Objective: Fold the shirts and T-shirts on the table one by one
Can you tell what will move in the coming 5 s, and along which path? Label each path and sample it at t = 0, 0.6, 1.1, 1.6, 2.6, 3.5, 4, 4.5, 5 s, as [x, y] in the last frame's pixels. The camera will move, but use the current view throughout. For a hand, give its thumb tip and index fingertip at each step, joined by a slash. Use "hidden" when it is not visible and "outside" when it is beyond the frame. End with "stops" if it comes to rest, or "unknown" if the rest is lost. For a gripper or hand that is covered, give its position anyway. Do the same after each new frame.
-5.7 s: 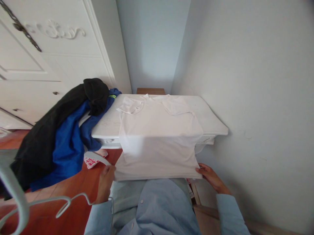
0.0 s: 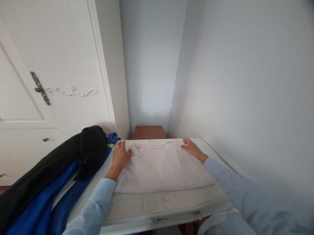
left hand: [129, 149]/[125, 142] [120, 148]/[120, 145] [118, 149]/[118, 147] [126, 144]/[125, 140] [144, 165]/[145, 156] stops
right hand: [181, 146]/[181, 141] [182, 140]/[180, 141] [181, 139]/[180, 140] [192, 135]/[192, 133] [156, 141]/[151, 137] [188, 149]/[188, 144] [197, 162]/[195, 154] [206, 157]/[203, 154] unknown

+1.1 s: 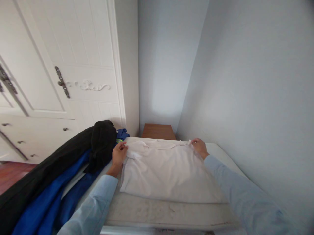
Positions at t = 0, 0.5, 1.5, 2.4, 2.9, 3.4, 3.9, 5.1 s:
white T-shirt: [164, 171] [168, 169] [164, 170] [172, 169] [170, 168] [172, 166] [170, 167] [162, 167]
left hand: [127, 146]/[127, 143] [135, 141]/[134, 137] [152, 165]/[153, 156] [151, 166]/[152, 156] [152, 165]/[152, 155] [152, 164]/[151, 154] [152, 165]/[151, 154] [124, 171]/[125, 148]
right hand: [193, 142]/[192, 143] [206, 139]/[207, 137] [165, 141]/[160, 136] [201, 154]/[201, 149] [211, 170]/[209, 161] [223, 166]/[219, 163] unknown

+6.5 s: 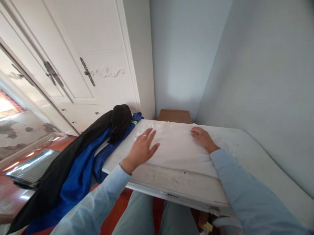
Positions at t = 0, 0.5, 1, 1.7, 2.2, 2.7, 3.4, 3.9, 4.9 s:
white T-shirt: [174, 147] [177, 147] [174, 147] [172, 146] [192, 149] [197, 153] [223, 169] [229, 170] [232, 168]
left hand: [158, 145]/[156, 133] [164, 132]/[162, 126] [164, 134]/[162, 127] [164, 132]/[162, 125] [165, 134]/[164, 128] [166, 135]/[166, 128] [171, 144]/[172, 133] [171, 146]/[172, 135] [171, 146]/[172, 135]
right hand: [192, 133]/[190, 131] [195, 133]/[196, 129] [199, 133]/[200, 130] [200, 132]/[202, 129] [222, 143]/[227, 141] [185, 136]/[185, 129] [217, 134]/[225, 133] [219, 136]/[228, 134] [230, 138]/[232, 133]

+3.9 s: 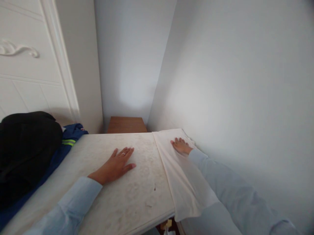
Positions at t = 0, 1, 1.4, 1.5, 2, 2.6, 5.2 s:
white T-shirt: [183, 168] [182, 165] [184, 150] stops
black collared shirt: [22, 150] [22, 150] [22, 150] [22, 150] [22, 150] outside [121, 203]
left hand: [134, 164]/[133, 150] [135, 165]/[134, 150] [134, 163]/[134, 151] [133, 162]/[134, 151] [126, 156]/[129, 156] [58, 142]/[49, 140] [105, 148]/[107, 146]
right hand: [171, 141]/[175, 138] [177, 141]/[177, 136] [167, 138]/[166, 134] [159, 139]/[158, 134] [135, 153]/[132, 156] [136, 151]/[133, 154] [157, 130]/[153, 132]

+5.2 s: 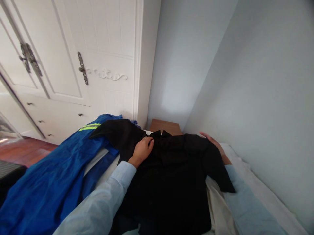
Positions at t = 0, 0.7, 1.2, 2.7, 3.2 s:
black collared shirt: [167, 183] [165, 181] [163, 178] [161, 180] [161, 175]
left hand: [153, 141]/[154, 140] [153, 142]/[155, 143] [153, 138]/[153, 133] [156, 148]/[154, 143] [183, 225]/[182, 191]
right hand: [198, 136]/[193, 138] [166, 141]/[166, 138] [174, 146]/[171, 144] [211, 162]/[214, 157] [225, 150]/[221, 144]

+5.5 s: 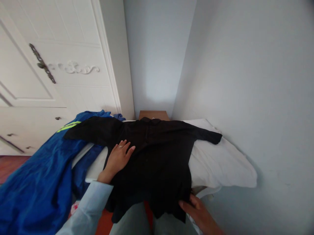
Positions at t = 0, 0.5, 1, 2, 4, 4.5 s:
black collared shirt: [151, 160] [159, 177] [155, 169] [160, 183] [158, 168] [158, 168]
left hand: [133, 148]/[131, 143] [124, 151]/[122, 146] [100, 184]/[100, 177] [94, 216]/[95, 212] outside/[170, 230] [161, 224]/[163, 220]
right hand: [182, 203]/[175, 199] outside [219, 220]/[213, 206] [220, 203]/[213, 199] unknown

